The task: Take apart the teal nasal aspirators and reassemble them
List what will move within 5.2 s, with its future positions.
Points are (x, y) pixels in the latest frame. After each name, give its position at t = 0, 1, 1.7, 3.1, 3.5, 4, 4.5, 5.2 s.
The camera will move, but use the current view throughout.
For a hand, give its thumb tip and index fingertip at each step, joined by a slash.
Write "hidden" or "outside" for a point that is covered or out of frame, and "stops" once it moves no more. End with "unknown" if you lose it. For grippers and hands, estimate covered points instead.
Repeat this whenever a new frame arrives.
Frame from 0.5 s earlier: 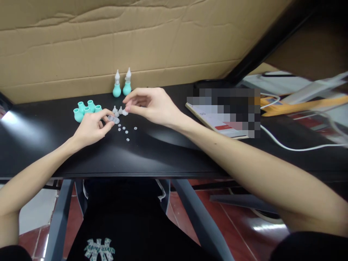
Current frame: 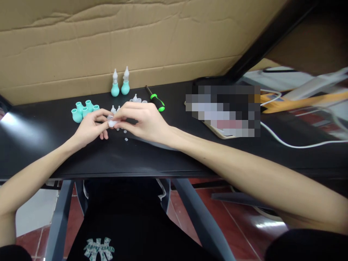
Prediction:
white pointed nozzle tip: (112, 124) hidden hidden (123, 112) (117, 116) (109, 123) (124, 101) (125, 108)
clear plastic aspirator chamber: (109, 120) (108, 115) (109, 116) (114, 112) (107, 116) (113, 109) (119, 102) (121, 108)
left hand: (123, 124)/(114, 121) (116, 120)/(110, 114) (117, 122)/(110, 116) (114, 112)/(110, 107) (100, 96)/(100, 108) (96, 94)/(101, 103) (114, 89)/(113, 102) (131, 111)/(115, 111)
right hand: (113, 124)/(112, 123) (119, 124)/(109, 122) (118, 125)/(110, 122) (120, 118)/(115, 112) (112, 118)/(112, 113) (107, 127)/(105, 121) (121, 109)/(120, 102) (121, 112)/(124, 107)

